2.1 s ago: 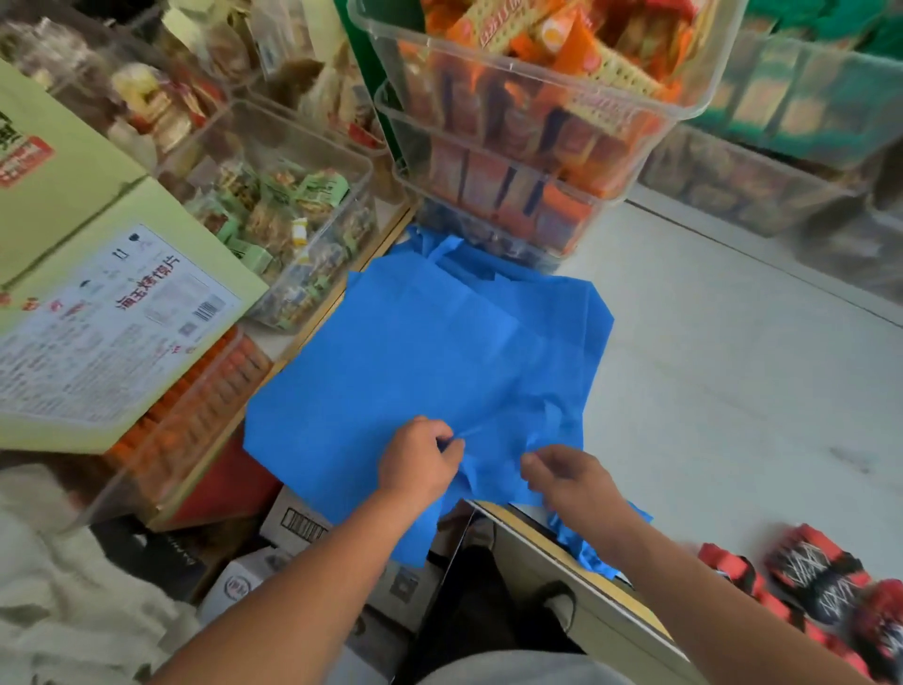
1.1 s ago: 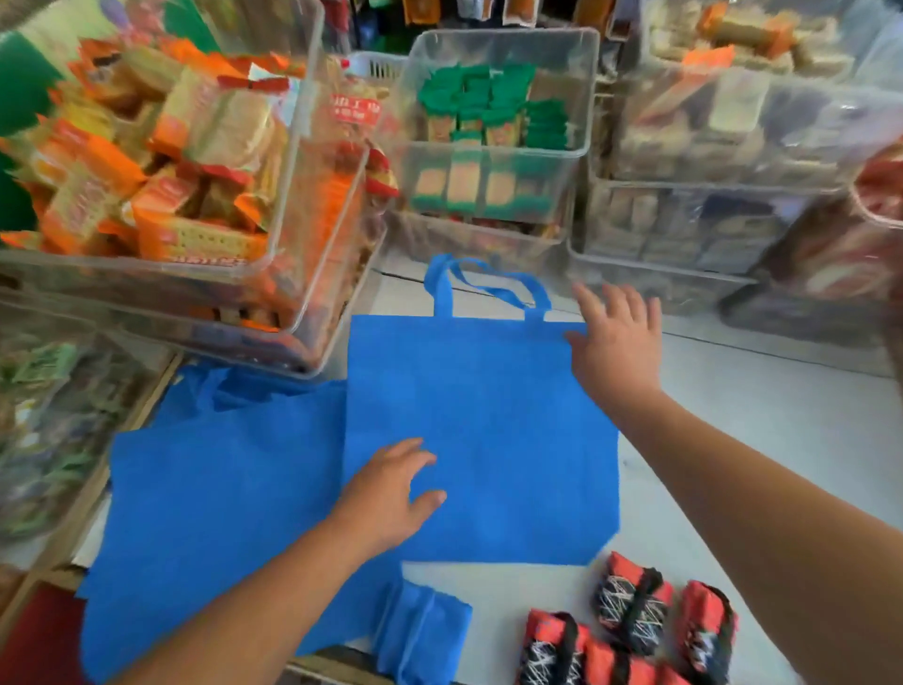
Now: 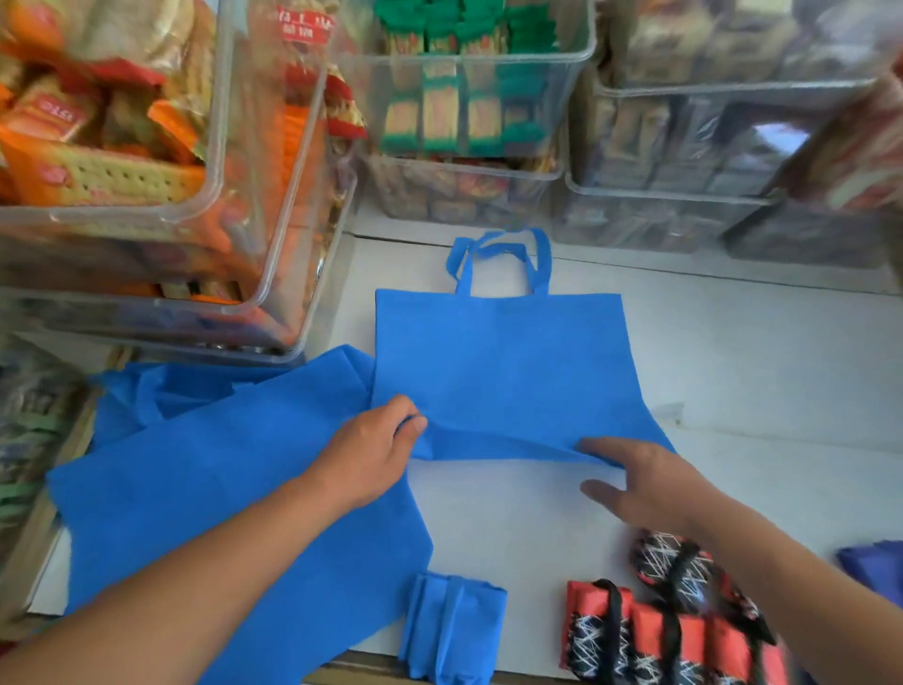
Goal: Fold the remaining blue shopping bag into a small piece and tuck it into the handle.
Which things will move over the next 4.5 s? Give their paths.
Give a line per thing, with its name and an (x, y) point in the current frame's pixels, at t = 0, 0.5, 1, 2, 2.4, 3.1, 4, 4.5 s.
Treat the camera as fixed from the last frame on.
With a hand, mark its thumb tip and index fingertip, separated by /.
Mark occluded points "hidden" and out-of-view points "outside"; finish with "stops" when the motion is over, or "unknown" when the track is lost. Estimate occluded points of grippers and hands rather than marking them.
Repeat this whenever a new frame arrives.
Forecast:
blue shopping bag: (508, 379) (544, 372) (542, 369) (535, 345) (534, 331) (536, 332) (528, 333) (543, 343)
left hand: (421, 418)/(408, 430) (413, 348)/(390, 370) (477, 377)/(473, 335) (480, 361)/(474, 363) (479, 307)/(457, 318) (472, 300)/(469, 292) (479, 330)/(469, 307) (499, 342)/(461, 338)
right hand: (585, 488)/(576, 447) (657, 364)/(677, 389) (625, 336)/(643, 334) (566, 406)/(569, 378) (607, 322)/(611, 310) (606, 308)/(628, 318) (552, 310)/(559, 280) (593, 304)/(617, 278)

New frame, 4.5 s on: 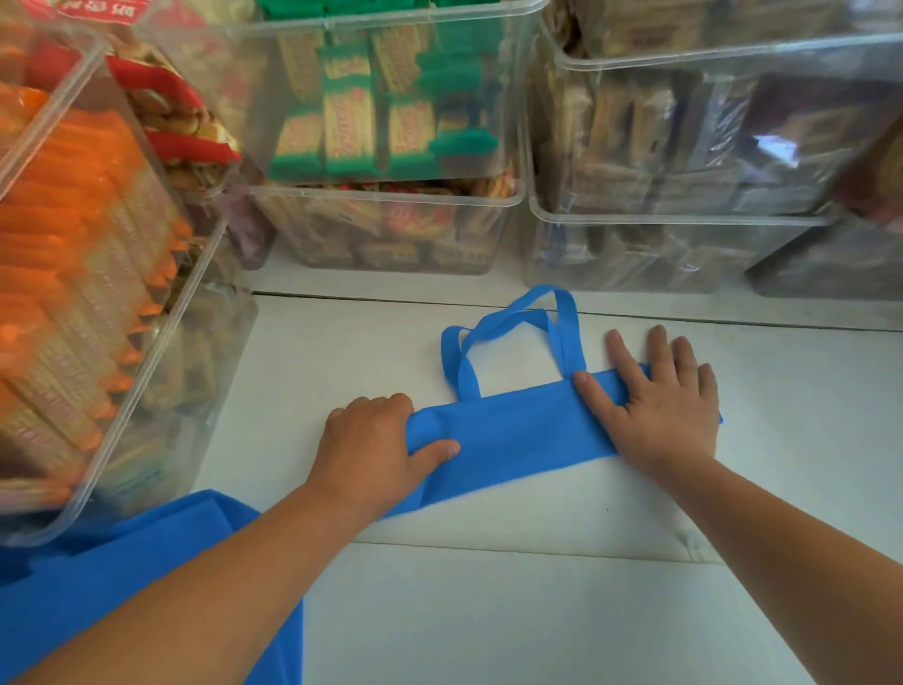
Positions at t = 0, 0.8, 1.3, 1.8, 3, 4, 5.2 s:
blue shopping bag: (519, 435) (530, 479) (523, 451) (510, 451) (507, 426) (499, 424) hidden
left hand: (453, 440)/(398, 437) (445, 501)/(453, 511) (497, 454)/(475, 474) (479, 493)/(494, 449) (495, 417)/(477, 428) (480, 441)/(475, 410) outside
right hand: (586, 375)/(615, 334) (506, 537)/(494, 487) (533, 453)/(569, 384) (495, 360)/(511, 333) (524, 382)/(507, 366) (512, 377)/(517, 386) unknown

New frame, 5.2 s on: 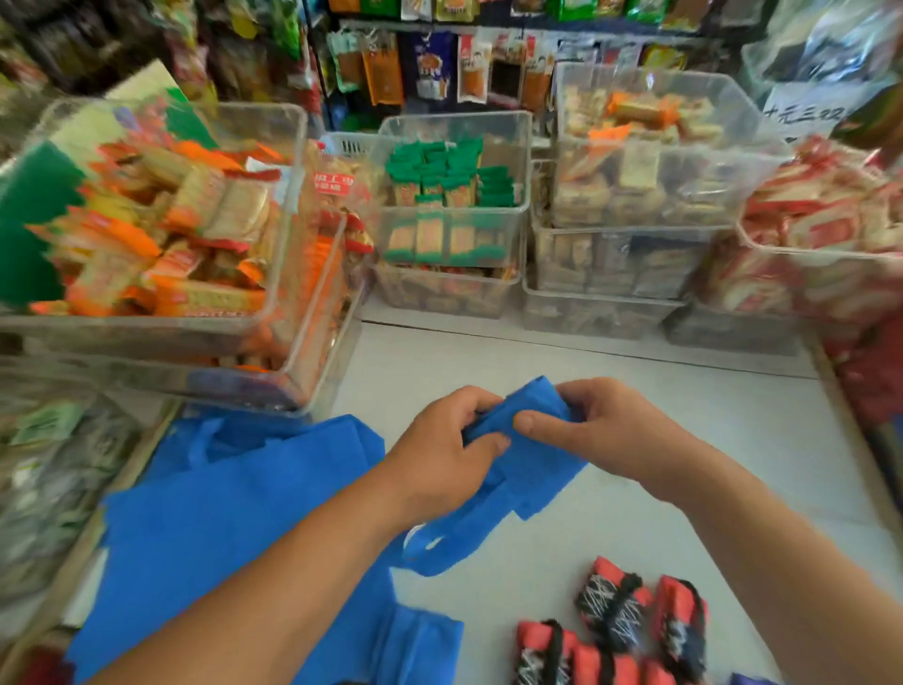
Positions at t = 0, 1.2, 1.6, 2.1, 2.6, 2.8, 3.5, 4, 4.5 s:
blue shopping bag: (526, 449) (557, 514) (543, 546) (567, 553) (561, 539) (563, 549) (578, 560) (540, 566) (509, 568)
left hand: (497, 434)/(509, 414) (407, 454)/(412, 480) (417, 521)/(411, 538) (402, 552)/(415, 550) (439, 618)/(428, 580) (436, 537)/(425, 537) (431, 573)/(437, 578) (428, 511)/(434, 529) (471, 505)/(476, 537)
right hand: (515, 420)/(526, 419) (557, 458)/(550, 465) (560, 521)/(552, 515) (575, 518)/(573, 513) (570, 493)/(565, 492) (579, 506)/(572, 504) (580, 511)/(582, 511) (549, 525)/(544, 525) (509, 562)/(509, 526)

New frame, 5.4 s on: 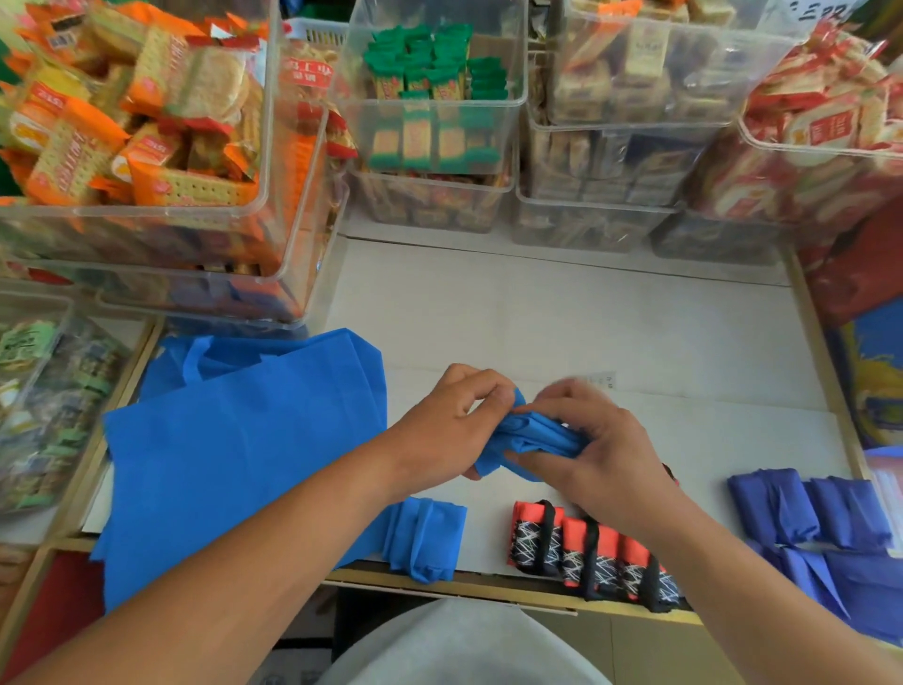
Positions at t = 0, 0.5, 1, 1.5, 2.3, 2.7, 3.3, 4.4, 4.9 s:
blue shopping bag: (525, 435) (553, 420) (560, 429) (630, 444) (614, 445) (578, 464) (580, 429) (525, 421) (480, 409)
left hand: (513, 383)/(528, 406) (514, 410)/(507, 387) (509, 411)/(508, 417) (489, 512)/(493, 487) (506, 394)/(513, 421) (562, 395)/(559, 425) (547, 450)/(545, 423) (502, 411)/(501, 408) (516, 398)/(493, 371)
right hand: (519, 456)/(512, 424) (541, 425)/(562, 410) (558, 425)/(554, 403) (623, 428)/(634, 387) (622, 433)/(627, 400) (587, 466)/(576, 431) (583, 425)/(579, 373) (522, 416)/(514, 388) (500, 429)/(473, 356)

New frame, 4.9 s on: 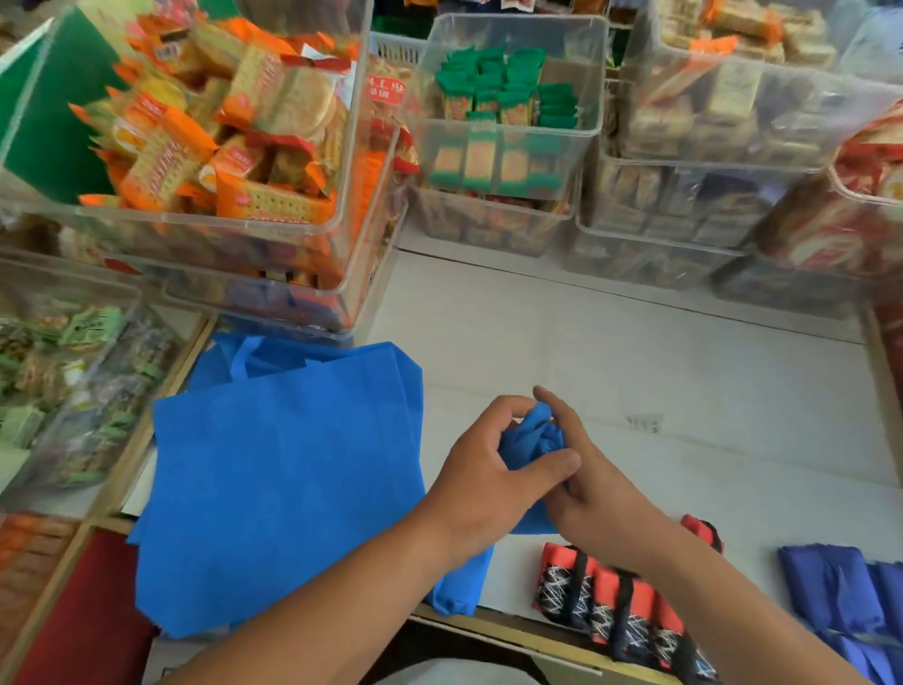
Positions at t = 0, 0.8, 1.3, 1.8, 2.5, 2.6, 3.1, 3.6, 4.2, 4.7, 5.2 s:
blue shopping bag: (532, 452) (538, 432) (516, 467) (517, 444) (517, 463) (517, 461) (520, 446) (507, 453) (509, 471) (508, 443) (496, 464)
left hand: (574, 449)/(550, 416) (527, 405)/(536, 381) (494, 437)/(518, 433) (482, 415)/(492, 405) (492, 422)/(498, 408) (498, 428)/(502, 408) (508, 439)/(499, 398) (503, 477)/(493, 424) (490, 439)/(498, 447) (474, 414)/(491, 422) (478, 438)/(482, 433)
right hand: (549, 474)/(528, 395) (530, 433)/(527, 405) (522, 464)/(504, 450) (505, 450)/(507, 411) (514, 451)/(497, 432) (516, 447)/(498, 432) (523, 439)/(521, 418) (525, 445)/(520, 435) (527, 449)/(517, 430) (531, 417)/(519, 399) (491, 468)/(502, 422)

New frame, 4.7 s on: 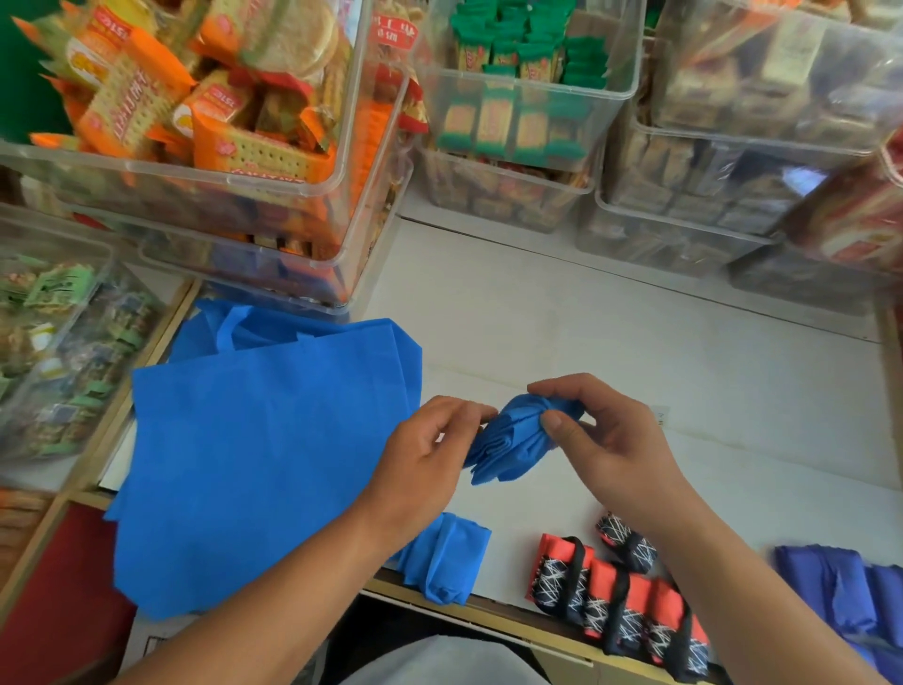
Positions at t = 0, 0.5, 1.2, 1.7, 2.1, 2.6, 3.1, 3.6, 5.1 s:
blue shopping bag: (515, 438) (501, 457) (501, 469) (470, 475) stops
blue shopping bag: (261, 459) (261, 459) (261, 459) (261, 459) (248, 464) (315, 446) (579, 358) (573, 357) (569, 327)
left hand: (482, 408)/(501, 417) (485, 434)/(489, 428) (461, 481)/(452, 456) (354, 568)/(340, 504) (307, 519)/(293, 536) (395, 486)/(409, 475) (449, 422)/(447, 416) (457, 333)/(441, 346) (501, 334)/(475, 338)
right hand: (544, 414)/(533, 394) (498, 468)/(512, 417) (493, 456)/(520, 445) (460, 472)/(489, 428) (419, 540)/(441, 454) (467, 433)/(470, 388) (703, 412)/(694, 381) (671, 405)/(674, 412) (628, 367)/(638, 377)

